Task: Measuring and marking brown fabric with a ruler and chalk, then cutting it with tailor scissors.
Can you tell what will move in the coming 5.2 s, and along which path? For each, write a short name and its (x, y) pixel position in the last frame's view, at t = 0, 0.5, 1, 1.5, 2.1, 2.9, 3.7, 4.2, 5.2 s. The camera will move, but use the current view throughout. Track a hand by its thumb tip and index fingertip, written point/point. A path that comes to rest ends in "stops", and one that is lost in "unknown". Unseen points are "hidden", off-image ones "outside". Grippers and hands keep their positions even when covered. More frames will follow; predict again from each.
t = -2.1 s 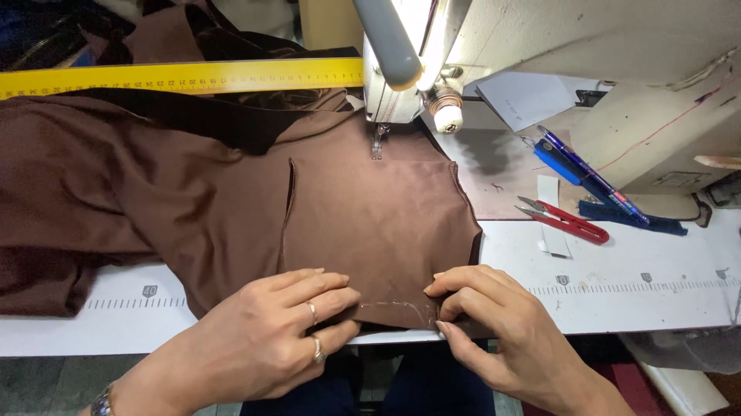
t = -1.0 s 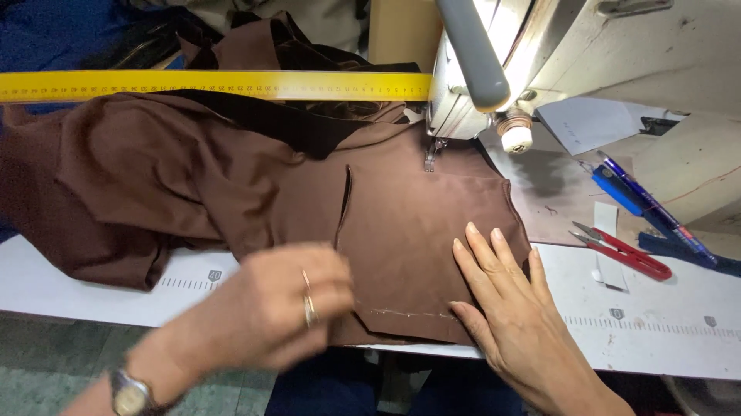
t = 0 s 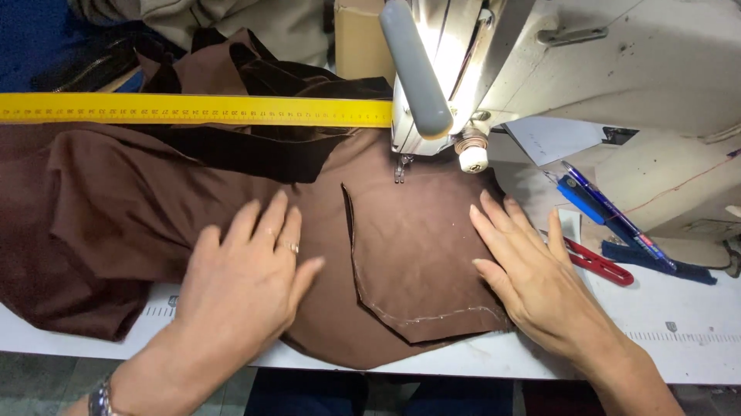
brown fabric garment: (307, 225) (319, 228) (323, 231) (322, 233) (325, 232) (331, 232) (333, 233) (359, 227) (328, 244)
left hand: (325, 265)/(300, 207) (439, 301)/(463, 263) (410, 324)/(424, 297) (417, 344)/(397, 352) (418, 333)/(377, 357) (434, 349)/(414, 337) (449, 328)/(464, 249) (429, 318)/(456, 247) (411, 352)/(416, 332)
right hand: (479, 266)/(472, 210) (511, 283)/(490, 252) (539, 319)/(506, 313) (526, 321)/(504, 316) (528, 322)/(504, 318) (557, 311)/(524, 300) (596, 293)/(593, 244) outside outside

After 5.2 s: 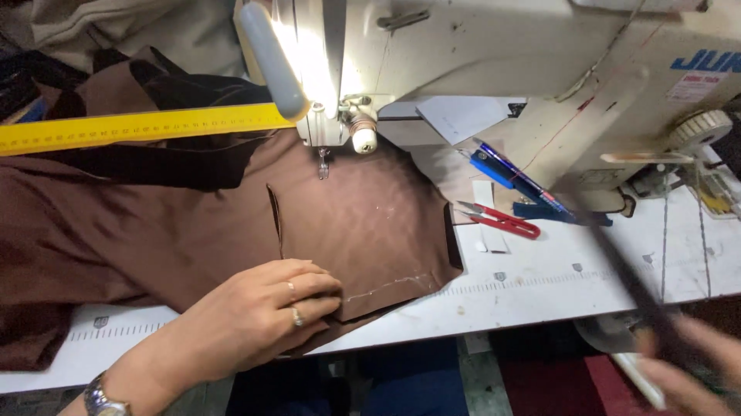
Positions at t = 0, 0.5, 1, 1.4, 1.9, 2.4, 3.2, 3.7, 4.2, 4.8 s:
brown fabric garment: (240, 233) (237, 234) (242, 237) (253, 242) (281, 251) (268, 248) (269, 246) (270, 245) stops
large black tailor scissors with green-wrapped handles: (651, 314) (622, 339) (587, 369) (553, 399) outside outside outside outside stops
left hand: (331, 320)/(337, 303) (376, 326)/(378, 300) (386, 325)/(376, 308) (394, 323)/(385, 309) (404, 318)/(401, 303) (373, 298)/(380, 314) (398, 283)/(379, 292) (400, 285)/(379, 292) (397, 307)/(411, 295) (391, 313)/(409, 293)

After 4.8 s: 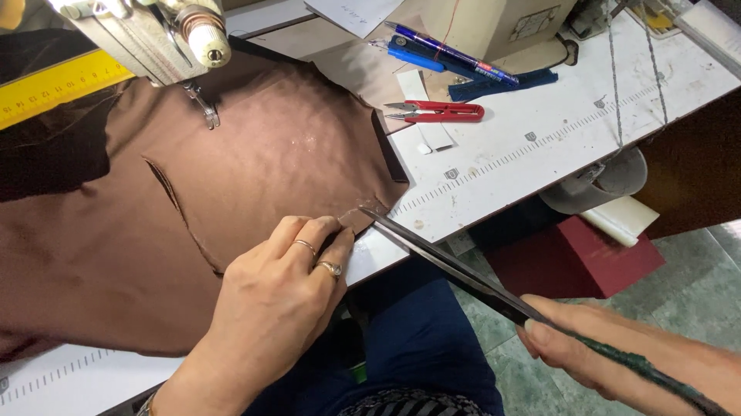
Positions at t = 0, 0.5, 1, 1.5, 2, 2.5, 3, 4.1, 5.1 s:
brown fabric garment: (145, 228) (144, 226) (145, 228) (144, 228) (134, 229) (138, 233) (136, 230) (121, 226) (126, 222)
large black tailor scissors with green-wrapped handles: (523, 312) (520, 305) (520, 299) (520, 295) (530, 286) (537, 283) (536, 287) (522, 294) (527, 259)
left hand: (333, 256)/(347, 227) (331, 256)/(344, 230) (330, 254)/(345, 231) (328, 254)/(342, 234) (334, 253)/(346, 220) (365, 237)/(350, 216) (339, 224)/(344, 222) (340, 239)/(337, 229) (344, 249)/(345, 233)
right hand: (553, 362)/(520, 330) (509, 298)/(544, 357) (521, 291)/(556, 356) (521, 286)/(558, 350) (543, 283)/(557, 342) (546, 280)/(572, 339) (542, 286)/(576, 339) (531, 309)/(511, 280) (578, 274)/(528, 261)

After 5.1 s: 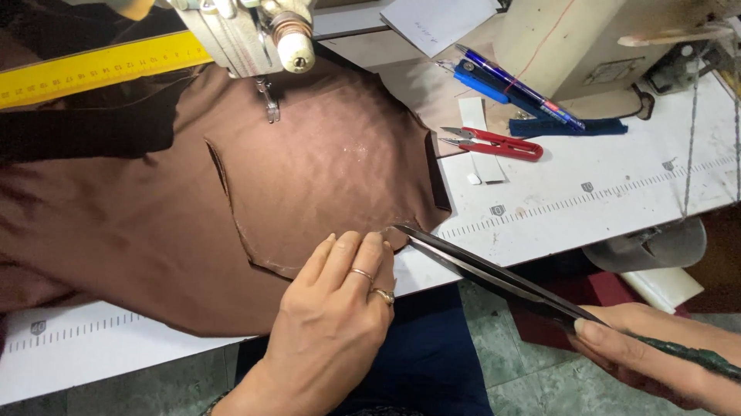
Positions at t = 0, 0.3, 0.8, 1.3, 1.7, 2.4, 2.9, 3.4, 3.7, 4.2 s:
brown fabric garment: (191, 205) (185, 201) (191, 203) (255, 207) (239, 196) (219, 196) (212, 196) (210, 201) stops
large black tailor scissors with green-wrapped handles: (562, 313) (566, 300) (577, 288) (567, 286) (568, 284) (565, 278) (567, 262) (589, 250) (572, 234) (579, 224)
left hand: (384, 269)/(387, 252) (379, 278)/(380, 280) (406, 265)/(394, 239) (421, 282)/(406, 237) (420, 282)/(399, 262) (420, 280)/(401, 240) (416, 280)/(398, 242) (422, 285)/(402, 245) stops
right hand: (617, 343)/(562, 315) (623, 345)/(568, 306) (585, 288)/(642, 332) (570, 302)/(630, 340) (573, 301)/(632, 334) (566, 298)/(619, 320) (568, 284)/(632, 293) (602, 261)/(650, 288) (586, 256)/(628, 267) (590, 242)/(643, 258)

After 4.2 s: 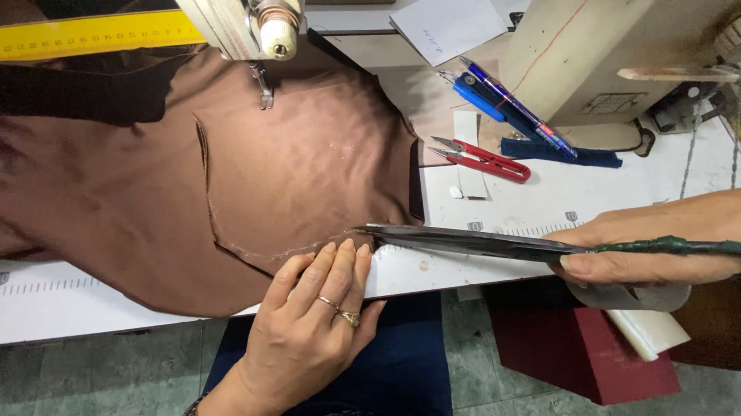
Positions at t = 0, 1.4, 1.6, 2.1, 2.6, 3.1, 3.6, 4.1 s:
brown fabric garment: (171, 179) (151, 179) (140, 180) (133, 183) (135, 182) (126, 177) (126, 179) (119, 179)
large black tailor scissors with green-wrapped handles: (553, 252) (542, 228) (519, 215) (514, 211) (505, 210) (489, 206) (498, 203) (464, 215)
left hand: (383, 294)/(367, 251) (370, 286)/(360, 254) (363, 278)/(354, 258) (355, 276)/(347, 259) (359, 299)/(347, 264) (303, 319)/(292, 271) (281, 315)/(273, 275) (270, 322)/(267, 278)
right hand: (561, 272)/(613, 296) (559, 251)/(586, 252) (535, 241)/(559, 235) (527, 239)/(555, 223) (519, 241)/(545, 226) (500, 236)/(528, 220) (507, 238)/(534, 220) (474, 243)/(506, 229)

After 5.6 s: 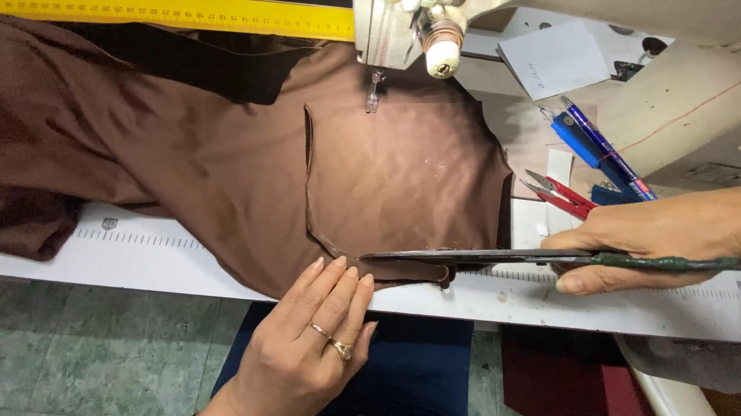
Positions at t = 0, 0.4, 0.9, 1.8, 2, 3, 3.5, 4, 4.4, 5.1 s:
brown fabric garment: (271, 157) (268, 157) (265, 155) (250, 154) (242, 156) (235, 153) (235, 159) (239, 160) (236, 157) (241, 152)
large black tailor scissors with green-wrapped handles: (557, 257) (561, 269) (543, 285) (515, 324) (499, 331) (471, 344) (460, 353) (451, 362) (444, 370) (439, 373)
left hand: (373, 320)/(371, 281) (372, 320)/(372, 282) (364, 326)/(367, 286) (297, 269)/(287, 248) (297, 260)/(298, 246) (286, 248)/(287, 249) (278, 247)/(278, 246) (283, 246)/(284, 239) (306, 268)/(312, 259) (307, 280)/(312, 263)
right hand: (560, 291)/(595, 285) (572, 297)/(602, 298) (544, 311)/(575, 321) (533, 347)/(512, 339) (514, 347)/(491, 355) (479, 359)/(474, 380) (453, 375)/outside (435, 383)/outside (431, 393)/outside (425, 389)/outside

